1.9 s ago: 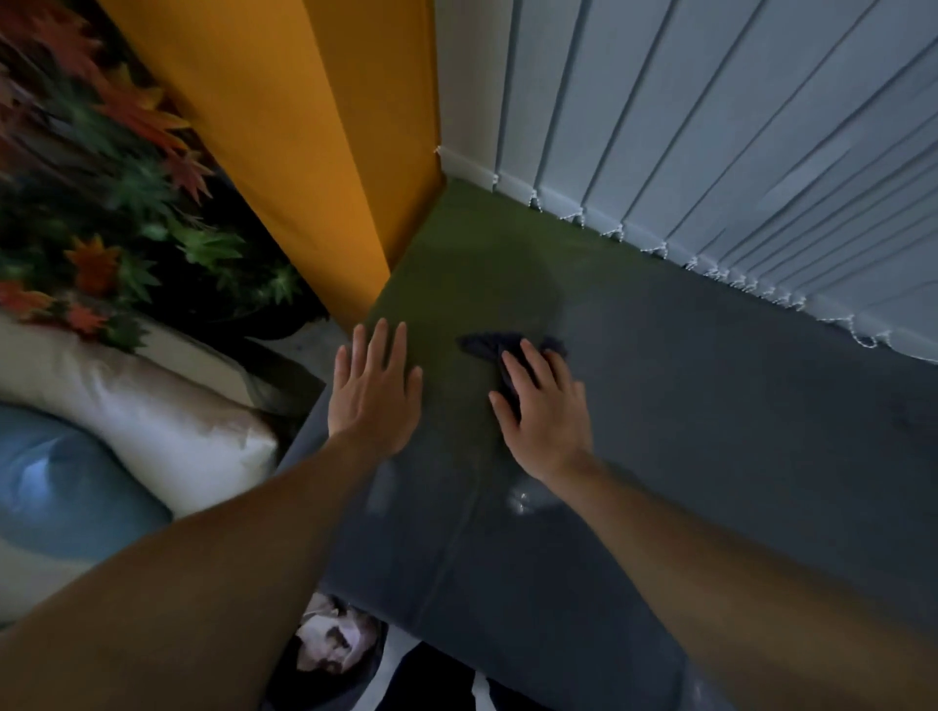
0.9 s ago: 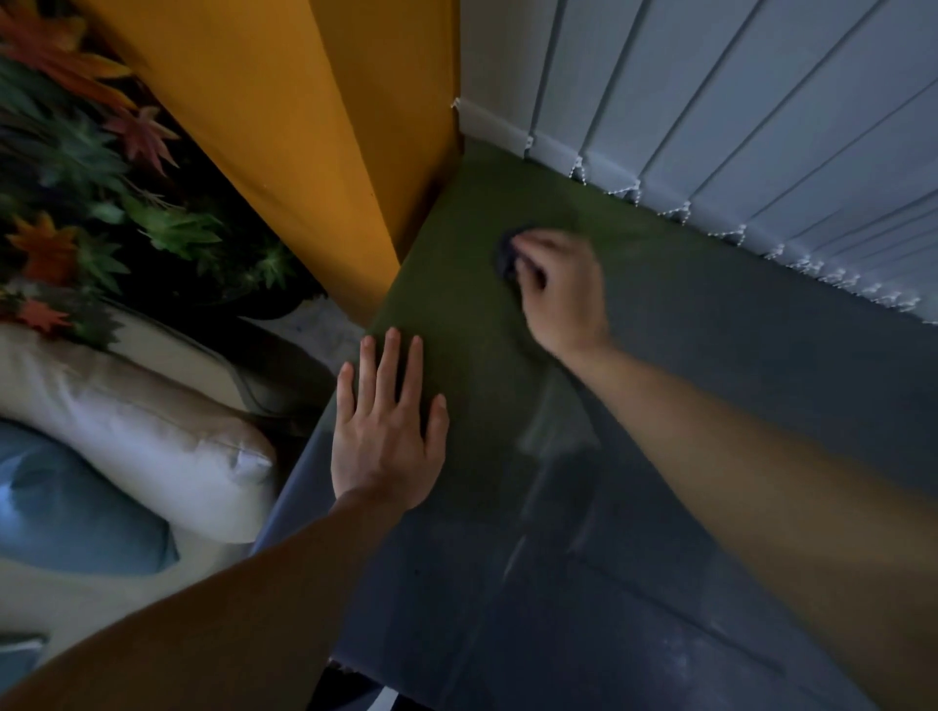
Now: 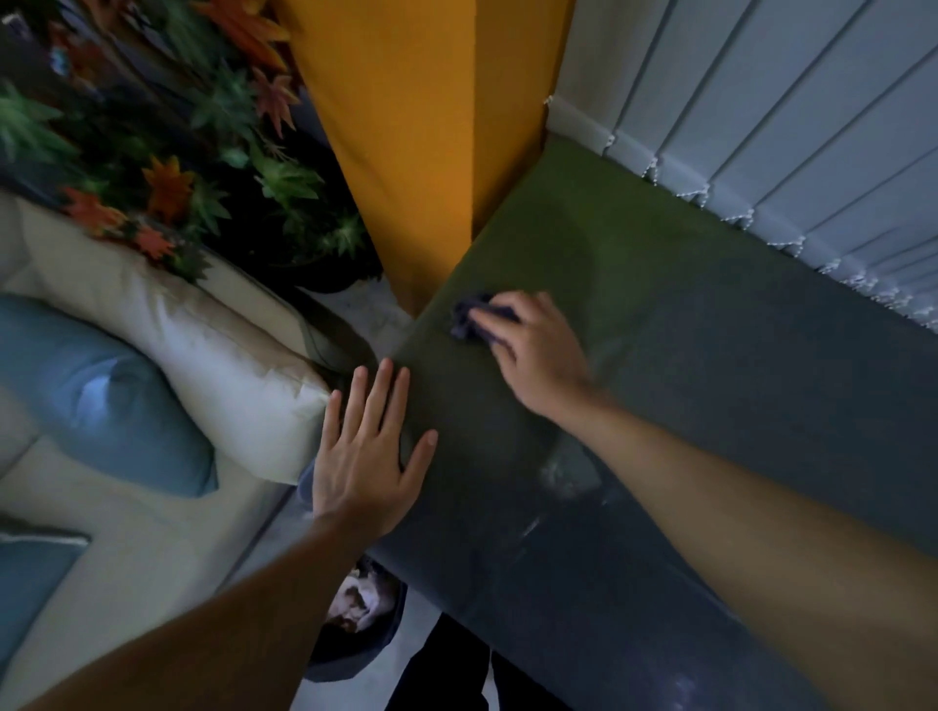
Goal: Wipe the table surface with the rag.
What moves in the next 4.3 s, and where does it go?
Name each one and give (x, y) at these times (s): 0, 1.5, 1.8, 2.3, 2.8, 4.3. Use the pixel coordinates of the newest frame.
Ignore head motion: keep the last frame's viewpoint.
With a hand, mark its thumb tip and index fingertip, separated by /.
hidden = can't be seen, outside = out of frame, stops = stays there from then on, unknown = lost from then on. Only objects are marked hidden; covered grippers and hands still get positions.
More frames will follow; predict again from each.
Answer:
dark purple rag: (481, 318) (465, 467) (454, 530) (561, 491) (647, 420) (615, 230)
left hand: (431, 427)/(398, 367) (401, 432)/(395, 370) (407, 431)/(396, 370) (434, 438)/(430, 390) (549, 393)/(535, 335) (548, 392)/(535, 336)
right hand: (496, 336)/(478, 309) (478, 503)/(468, 468) (466, 573)/(451, 541) (580, 511)/(569, 480) (659, 456)/(650, 428) (625, 244)/(609, 224)

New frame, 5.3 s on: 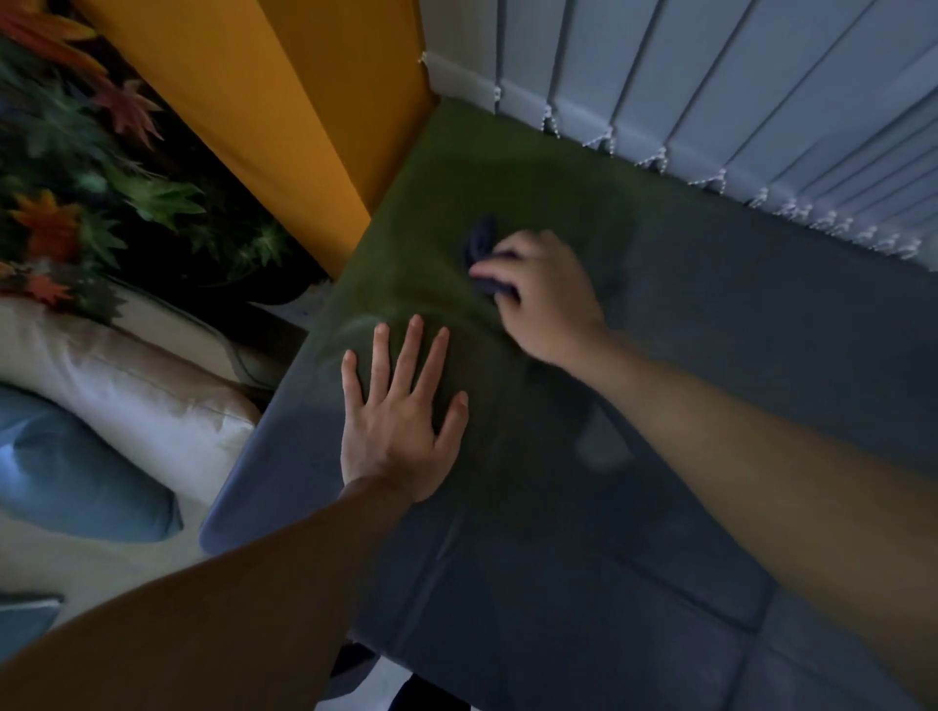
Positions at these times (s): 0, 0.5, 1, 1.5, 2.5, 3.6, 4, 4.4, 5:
dark purple rag: (487, 258) (466, 337) (434, 431) (464, 537) (697, 363) (624, 194) (669, 224) (685, 291) (710, 428)
left hand: (460, 391)/(438, 329) (386, 418)/(384, 355) (335, 464)/(328, 403) (381, 441)/(386, 376) (558, 382)/(548, 316) (555, 384)/(545, 320) (555, 385)/(546, 320) (555, 384)/(544, 319) (543, 395)/(550, 339)
right hand: (501, 287)/(475, 267) (498, 363)/(477, 344) (445, 456)/(437, 431) (467, 585)/(450, 557) (712, 381)/(700, 359) (644, 216)/(628, 194) (681, 242)/(667, 224) (706, 317)/(683, 299) (693, 458)/(682, 425)

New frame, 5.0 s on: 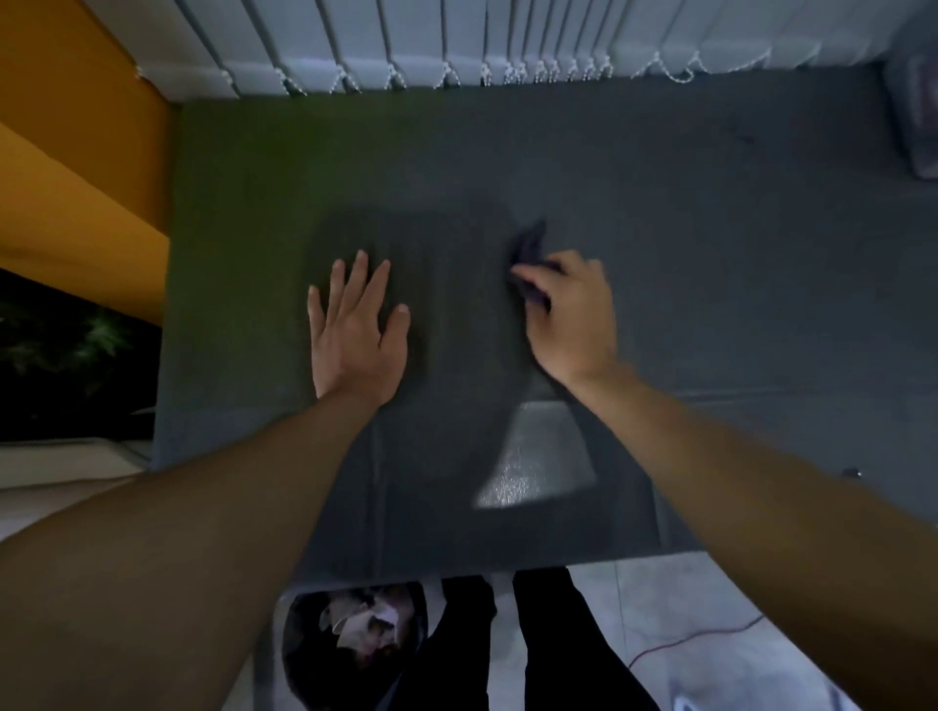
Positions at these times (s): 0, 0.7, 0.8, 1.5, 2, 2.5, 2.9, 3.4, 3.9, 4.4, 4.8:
dark purple rag: (531, 261) (584, 386) (588, 386) (672, 310) (629, 231) (539, 189) (513, 150) (583, 127) (656, 167) (714, 180) (774, 148)
left hand: (397, 306)/(380, 260) (429, 367)/(412, 315) (452, 362)/(439, 311) (524, 279)/(506, 228) (521, 279)/(505, 228) (524, 283)/(503, 234) (523, 283)/(504, 233) (523, 283)/(504, 233) (525, 282)/(507, 230) (562, 232)/(533, 200) (633, 195)/(602, 144)
right hand: (532, 291)/(512, 271) (608, 407)/(591, 382) (604, 434)/(589, 400) (683, 339)/(676, 308) (625, 263)/(610, 237) (560, 212)/(533, 201) (533, 173)/(508, 160) (602, 129)/(582, 125) (676, 174)/(658, 162) (731, 203)/(716, 180) (778, 179)/(770, 155)

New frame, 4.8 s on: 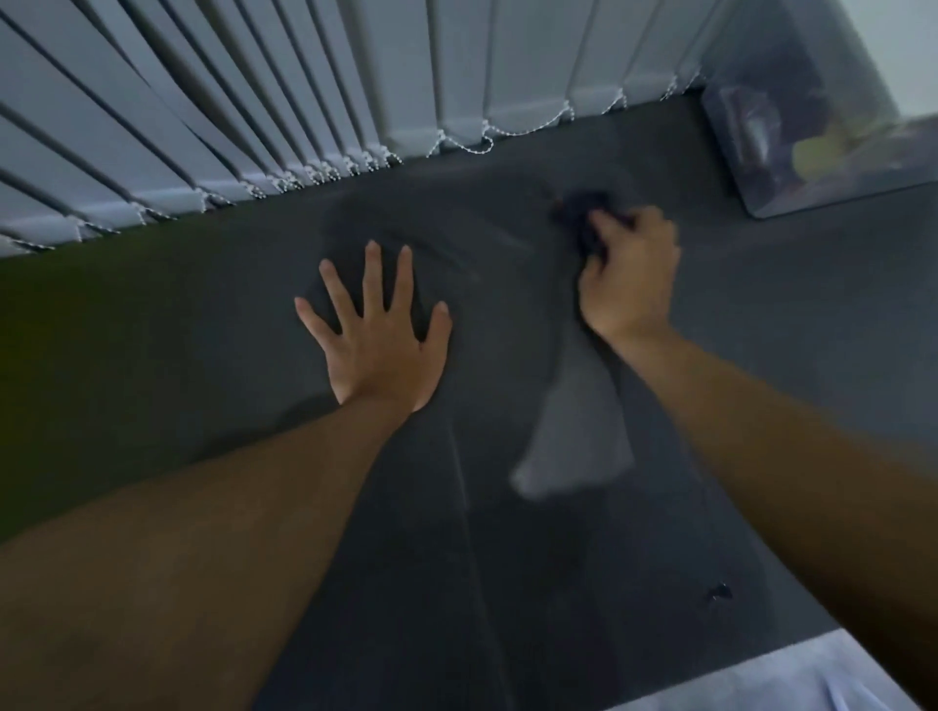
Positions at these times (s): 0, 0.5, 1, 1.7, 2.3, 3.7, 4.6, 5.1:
dark purple rag: (589, 218) (544, 161) (610, 127) (509, 229) (607, 302) (677, 530) (753, 439) (750, 367)
left hand: (438, 305)/(396, 250) (439, 303)/(399, 248) (437, 305)/(400, 250) (435, 304)/(398, 251) (460, 358)/(456, 301) (601, 415)/(608, 350) (627, 399)/(631, 333) (627, 398)/(630, 332)
right hand: (600, 253)/(589, 224) (547, 187)/(539, 164) (616, 173)/(611, 146) (541, 254)/(515, 245) (616, 350)/(611, 310) (672, 593)/(662, 538) (768, 497)/(749, 450) (773, 415)/(748, 376)

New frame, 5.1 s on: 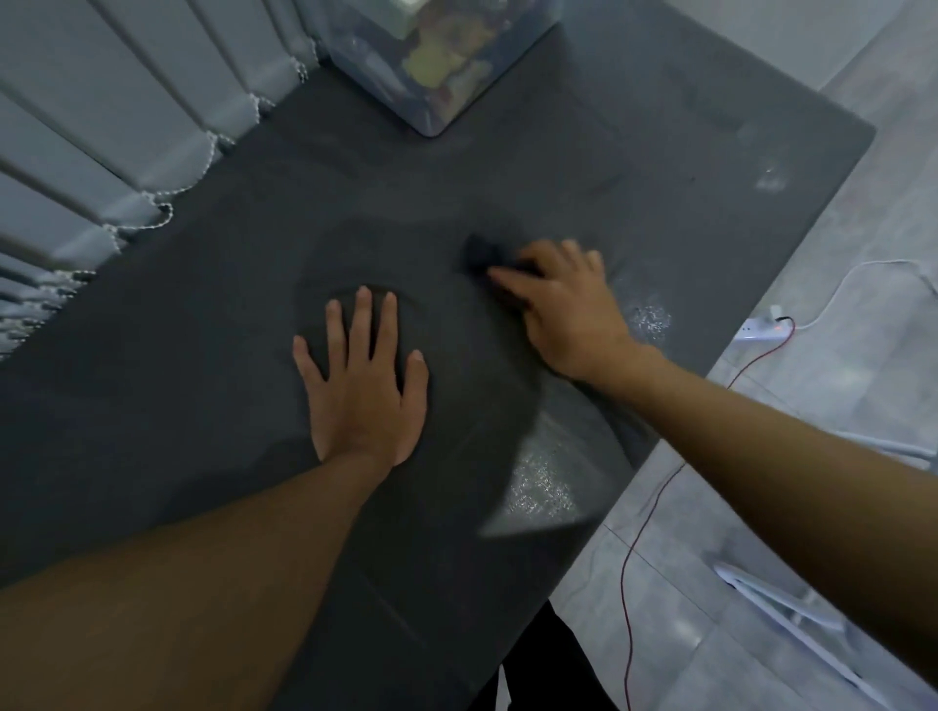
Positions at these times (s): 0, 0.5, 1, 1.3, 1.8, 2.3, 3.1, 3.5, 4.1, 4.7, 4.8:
dark purple rag: (491, 262) (456, 219) (439, 147) (416, 148) (329, 150) (372, 154) (485, 277) (551, 319) (708, 261) (653, 220) (603, 235)
left hand: (411, 351)/(381, 295) (411, 352)/(381, 295) (412, 350)/(380, 295) (413, 351)/(380, 297) (413, 354)/(382, 302) (414, 355)/(383, 303) (412, 350)/(383, 295) (425, 351)/(396, 300) (534, 290)/(507, 231) stops
right hand: (529, 290)/(498, 269) (501, 233)/(473, 214) (472, 178)/(455, 147) (440, 172)/(421, 143) (360, 174)/(342, 161) (408, 178)/(387, 160) (527, 318)/(491, 292) (582, 353)/(549, 325) (725, 296)/(706, 263) (656, 265)/(641, 228) (634, 270)/(603, 244)

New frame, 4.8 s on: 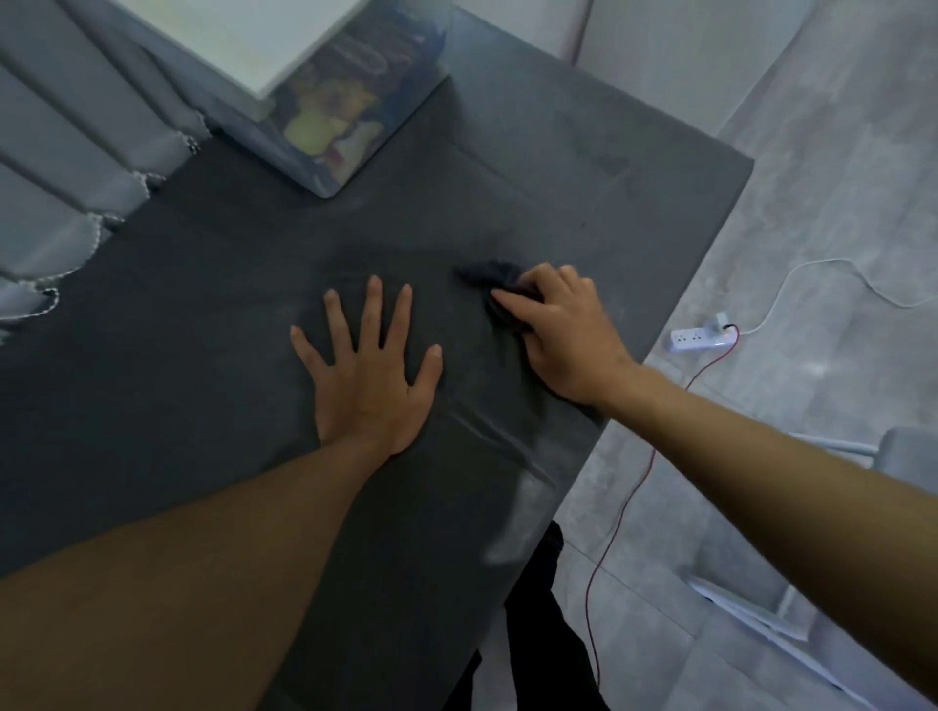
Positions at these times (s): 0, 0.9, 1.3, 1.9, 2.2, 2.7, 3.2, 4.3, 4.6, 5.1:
dark purple rag: (497, 286) (417, 218) (372, 193) (434, 129) (480, 160) (531, 197) (565, 243) (596, 66) (511, 112) (480, 64)
left hand: (434, 345)/(399, 286) (434, 345)/(396, 287) (434, 345)/(397, 287) (436, 345)/(397, 287) (435, 346)/(397, 288) (435, 344)/(400, 286) (448, 315)/(407, 274) (499, 221)/(446, 181) (497, 221)/(440, 182) (496, 228)/(440, 192)
right hand: (529, 318)/(501, 293) (459, 234)/(427, 216) (416, 208)/(381, 194) (460, 167)/(433, 137) (509, 179)/(483, 158) (538, 240)/(519, 210) (591, 275)/(557, 253) (604, 114)/(591, 89) (545, 124)/(517, 113) (503, 92)/(476, 76)

